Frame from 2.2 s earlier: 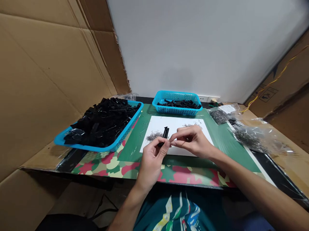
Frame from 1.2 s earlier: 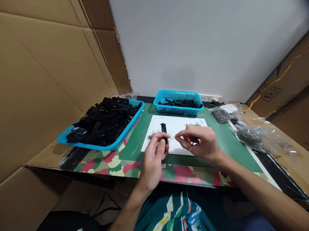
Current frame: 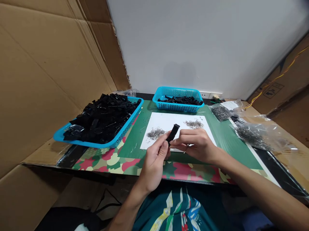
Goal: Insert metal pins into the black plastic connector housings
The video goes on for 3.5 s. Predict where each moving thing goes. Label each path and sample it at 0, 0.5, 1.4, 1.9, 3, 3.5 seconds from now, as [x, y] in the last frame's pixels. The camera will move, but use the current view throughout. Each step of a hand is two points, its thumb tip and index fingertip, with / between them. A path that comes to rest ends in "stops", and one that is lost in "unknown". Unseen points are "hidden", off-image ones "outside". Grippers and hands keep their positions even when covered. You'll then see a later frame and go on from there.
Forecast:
black plastic connector housing: [172, 134] [175, 138] [176, 146] [172, 148] [174, 143] [174, 136]
thin metal rod tool: [185, 150] hidden hidden [177, 128] [185, 120] hidden
left hand: [168, 141]/[173, 136] [168, 138]/[175, 139] [173, 149]/[176, 144] [172, 149]/[176, 147] [170, 146]/[173, 142] [165, 144]/[166, 135]
right hand: [174, 144]/[173, 147] [179, 139]/[175, 142] [181, 132]/[175, 134] [169, 133]/[175, 137] [181, 123]/[179, 129] [178, 134]/[179, 133]

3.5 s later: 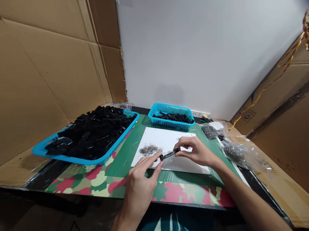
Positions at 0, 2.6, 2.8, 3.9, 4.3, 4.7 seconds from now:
black plastic connector housing: hidden hidden hidden [84, 141] [167, 159] [163, 161]
left hand: [161, 162]/[162, 153] [76, 149]/[65, 145] [79, 152]/[71, 148] [98, 142]/[90, 129] [165, 159]/[166, 159] [162, 161]/[164, 159]
right hand: [174, 153]/[175, 151] [189, 146]/[192, 149] [189, 141]/[192, 145] [186, 147]/[188, 152] [183, 159]/[186, 160] [181, 162]/[181, 164]

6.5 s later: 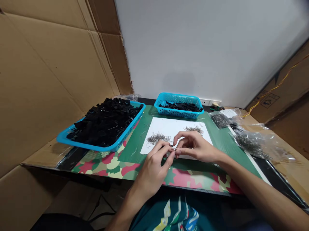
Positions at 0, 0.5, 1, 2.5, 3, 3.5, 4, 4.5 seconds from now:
black plastic connector housing: [168, 154] [167, 150] [170, 149] [176, 150] [176, 151] [176, 150] [176, 151] [175, 148]
right hand: [176, 154]/[175, 147] [173, 151]/[175, 154] [178, 152]/[180, 154] [184, 145]/[185, 148] [185, 147]/[185, 148] [186, 147]/[184, 149] [187, 147]/[184, 149] [184, 132]/[183, 134]

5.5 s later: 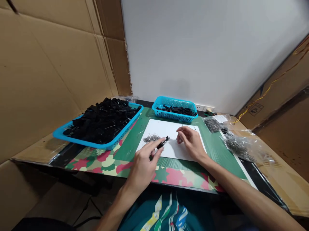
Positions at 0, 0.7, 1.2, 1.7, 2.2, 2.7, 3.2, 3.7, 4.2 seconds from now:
black plastic connector housing: [160, 146] [155, 136] [156, 137] [155, 145] [154, 147] [163, 144] [165, 147] [164, 140] [164, 142]
left hand: [162, 148]/[165, 141] [157, 144]/[158, 144] [157, 145]/[159, 145] [159, 145]/[162, 149] [159, 144]/[159, 153] [159, 142]/[156, 154] [162, 143]/[157, 156] [161, 147]/[158, 139] [163, 151]/[160, 143]
right hand: [177, 134]/[176, 137] [164, 150]/[163, 153] [162, 152]/[161, 152] [159, 143]/[160, 146] [159, 146]/[160, 148] [165, 149]/[162, 150] [166, 152]/[164, 152] [172, 149]/[169, 154] [169, 153]/[168, 159]

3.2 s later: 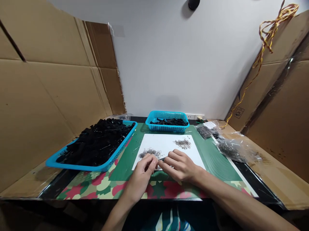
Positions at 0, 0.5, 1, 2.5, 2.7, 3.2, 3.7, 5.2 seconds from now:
black plastic connector housing: [161, 160] [159, 153] [160, 155] [164, 164] [164, 163] [162, 168] [163, 168] hidden
thin metal rod tool: hidden [177, 175] [175, 181] hidden hidden [166, 147] [166, 149] [162, 146]
left hand: [158, 157]/[155, 170] [157, 161]/[154, 153] [159, 164]/[156, 157] [162, 167]/[163, 163] [162, 168]/[165, 163] [162, 169]/[165, 164] [162, 169]/[165, 165] [114, 155]/[118, 150]
right hand: [162, 165]/[160, 166] [168, 161]/[166, 166] [165, 166]/[164, 172] [171, 158]/[166, 160] [170, 151]/[164, 153] [160, 155]/[164, 155] [158, 158]/[164, 159] [164, 151]/[166, 152]

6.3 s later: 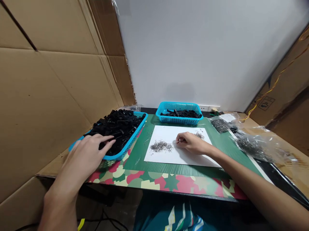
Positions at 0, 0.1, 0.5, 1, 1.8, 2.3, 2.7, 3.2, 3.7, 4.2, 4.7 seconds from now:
black plastic connector housing: hidden hidden [91, 137] [135, 137] [181, 160] [178, 158] [173, 150] [173, 149] [175, 150] [178, 151] [174, 158]
thin metal rod tool: hidden hidden [178, 138] hidden hidden hidden hidden [187, 163] [183, 158] hidden hidden
left hand: [113, 140]/[114, 138] [114, 140]/[114, 139] [101, 131]/[98, 127] [134, 135]/[125, 123] [174, 162]/[176, 155] [178, 162]/[174, 156] [172, 159]/[172, 155] [167, 159]/[170, 155] [168, 160]/[172, 157] [174, 157]/[174, 151] [174, 160]/[176, 155]
right hand: [178, 144]/[179, 146] [179, 142]/[181, 144] [180, 140]/[183, 142] [178, 136]/[182, 140] [183, 134]/[185, 136] [185, 135]/[186, 137] [180, 144]/[182, 148] [178, 159]/[176, 163] [178, 160]/[175, 162] [182, 151]/[178, 154] [179, 152]/[177, 155]

